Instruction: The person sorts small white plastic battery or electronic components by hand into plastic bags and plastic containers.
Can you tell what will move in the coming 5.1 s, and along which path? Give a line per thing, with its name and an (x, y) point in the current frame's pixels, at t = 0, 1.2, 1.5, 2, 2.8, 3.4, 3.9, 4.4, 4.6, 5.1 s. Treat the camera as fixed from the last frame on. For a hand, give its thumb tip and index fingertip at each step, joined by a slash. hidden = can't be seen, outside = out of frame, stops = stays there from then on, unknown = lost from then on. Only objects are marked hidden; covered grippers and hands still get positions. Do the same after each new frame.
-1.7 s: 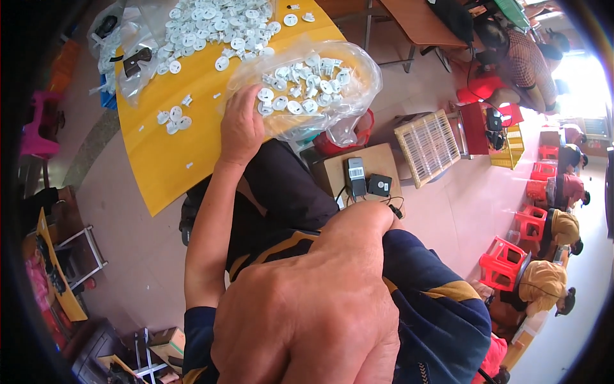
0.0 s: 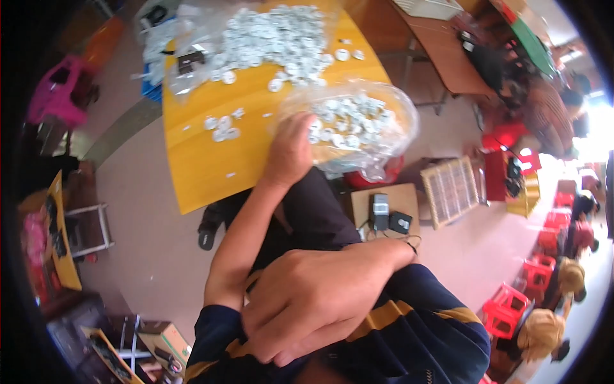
small bunch of white plastic discs: (224, 127) (250, 110) (247, 118) hidden hidden hidden hidden hidden hidden hidden
white plastic disc: (342, 55) (342, 55) (342, 55) (342, 55) (350, 60) (363, 30) (322, 82) (332, 101) (343, 101) (343, 107)
small bunch of white plastic discs: hidden hidden hidden (275, 80) (297, 71) (267, 89) (266, 87) (270, 92) (267, 93) (284, 94)
left hand: (306, 135)/(316, 116) (257, 114)/(249, 100) (252, 116)/(245, 107) (362, 127)/(357, 109) (305, 97)/(311, 81) (281, 99)/(268, 70) (258, 89)/(252, 68) (284, 101)/(281, 90) (278, 96)/(273, 88) (271, 74)/(283, 82)
right hand: (289, 365)/(287, 350) (282, 232)/(280, 232) (298, 211)/(295, 214) (350, 121)/(344, 124) (349, 63)/(352, 56) (359, 36)/(358, 30) (338, 69)/(321, 67) (338, 78)/(323, 79) (352, 82)/(337, 82) (356, 88)/(341, 86)

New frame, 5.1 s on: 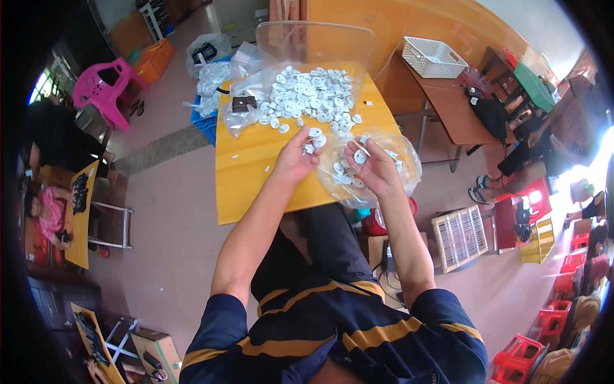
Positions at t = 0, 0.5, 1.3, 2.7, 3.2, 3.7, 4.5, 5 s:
white plastic disc: (360, 156) (373, 158) hidden hidden hidden hidden hidden hidden
small bunch of white plastic discs: (315, 140) (363, 154) hidden hidden hidden hidden hidden hidden
handful of white plastic discs: hidden hidden hidden (300, 136) (299, 140) (293, 137) (360, 157) (365, 160)
left hand: (305, 125)/(314, 133) (357, 155)/(360, 146) (293, 136)/(291, 121) (293, 145)/(290, 135) (295, 148)/(292, 136) (293, 143)/(288, 130) (359, 164)/(358, 149) (358, 165)/(363, 152)
right hand: (370, 140)/(358, 139) (368, 161)/(369, 150) (343, 133)/(351, 125) (308, 141)/(304, 131) (309, 143)/(302, 134) (303, 140)/(293, 129) (372, 165)/(367, 149) (377, 164)/(371, 152)

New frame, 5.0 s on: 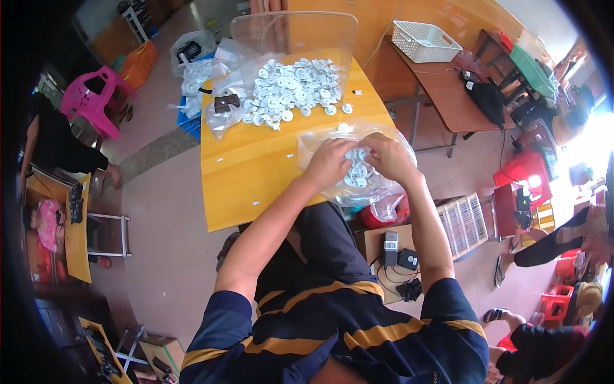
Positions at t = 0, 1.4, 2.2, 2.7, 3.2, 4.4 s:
handful of white plastic discs: hidden hidden (319, 119) (315, 120) (313, 124) (316, 99)
left hand: (350, 160)/(355, 146) (296, 124)/(298, 111) (308, 128)/(311, 114) (303, 131)/(303, 116) (306, 136)/(303, 125) (311, 107)/(309, 92)
right hand: (369, 158)/(363, 146) (348, 121)/(355, 112) (333, 126)/(330, 112) (331, 130)/(322, 114) (322, 134)/(309, 115) (321, 106)/(315, 91)

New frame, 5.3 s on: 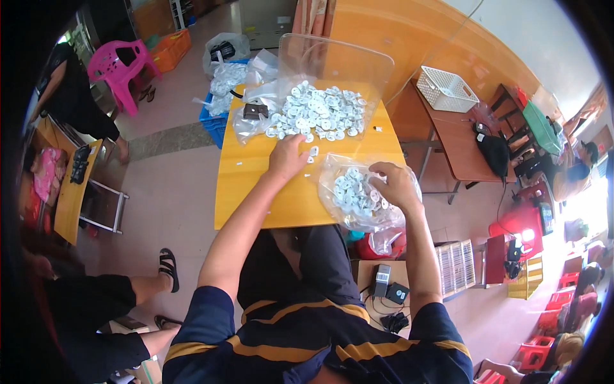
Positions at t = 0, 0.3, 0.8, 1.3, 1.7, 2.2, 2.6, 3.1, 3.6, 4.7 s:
clear plastic bag of white parts: (365, 194) (365, 194) (365, 194) (365, 194) (365, 194) (365, 194) (371, 194) (364, 180) (361, 165) (359, 178)
small bunch of white plastic discs: (313, 153) (313, 155) (311, 143) (305, 138) (293, 152) (341, 165) (367, 176) hidden hidden hidden
white plastic disc: hidden hidden hidden (354, 133) (382, 168) (388, 185) hidden hidden hidden hidden
left hand: (310, 153)/(309, 141) (319, 163)/(311, 139) (322, 157)/(319, 143) (310, 151)/(310, 147) (291, 143)/(294, 140) (334, 140)/(349, 151) (363, 178)/(366, 169) (336, 179)/(338, 143) (321, 183)/(334, 131) (290, 148)/(285, 129)
right hand: (372, 181)/(374, 171) (353, 144)/(351, 137) (337, 143)/(333, 136) (353, 138)/(356, 130) (384, 173)/(380, 167) (382, 189)/(387, 182) (388, 189)/(393, 177) (389, 184)/(400, 158) (388, 189)/(403, 146) (361, 163)/(358, 158)

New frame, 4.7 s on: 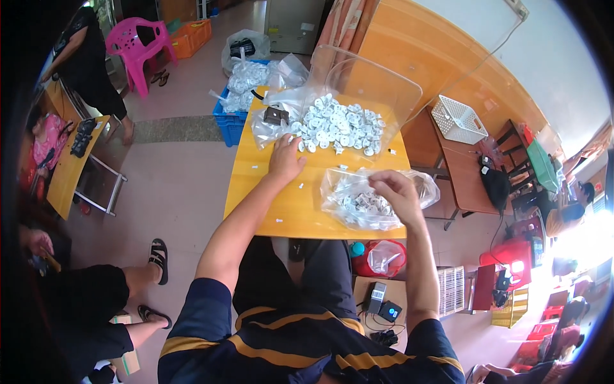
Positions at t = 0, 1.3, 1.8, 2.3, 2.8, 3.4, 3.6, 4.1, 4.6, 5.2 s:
left hand: (303, 158)/(300, 138) (299, 189)/(303, 170) (273, 169)/(279, 160) (273, 172)/(280, 160) (273, 173)/(280, 159) (273, 174)/(279, 160) (287, 167)/(291, 153) (307, 152)/(317, 138) (299, 166)/(307, 158) (286, 199)/(282, 165)
right hand: (376, 184)/(373, 179) (322, 186)/(311, 172) (325, 152)/(314, 143) (317, 162)/(308, 153) (330, 148)/(318, 138) (324, 149)/(317, 136) (332, 150)/(328, 138) (326, 152)/(320, 142) (322, 170)/(314, 160) (323, 182)/(322, 158)

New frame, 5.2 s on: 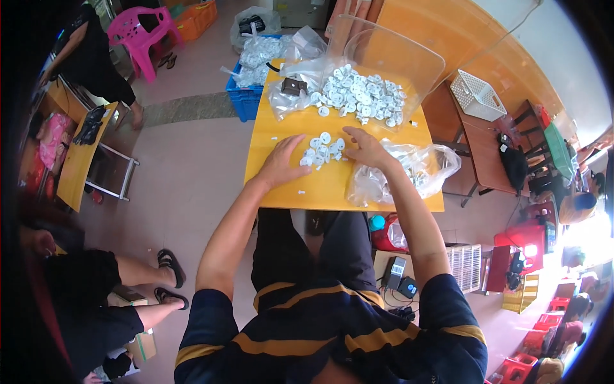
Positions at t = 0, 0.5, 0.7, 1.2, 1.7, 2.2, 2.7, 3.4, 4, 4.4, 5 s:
handful of white plastic discs: (322, 151) (325, 150) (329, 149) (328, 151) (327, 149) (317, 151) (310, 158) (316, 150) (330, 143) (335, 140) (422, 169)
left hand: (309, 169)/(304, 136) (325, 171)/(322, 131) (331, 167)/(331, 138) (324, 159)/(325, 146) (324, 165)/(322, 136) (315, 153)/(313, 135) (296, 140)/(304, 135) (313, 158)/(309, 152) (311, 159)/(308, 155) (305, 161)/(303, 159) (411, 183)/(408, 183)
right hand: (347, 153)/(345, 129) (335, 166)/(331, 127) (332, 161)/(324, 131) (328, 157)/(323, 140) (339, 156)/(328, 132) (324, 160)/(320, 133) (318, 159)/(313, 140) (323, 151)/(319, 139) (325, 145)/(326, 140) (319, 139)/(321, 136) (413, 160)/(412, 159)

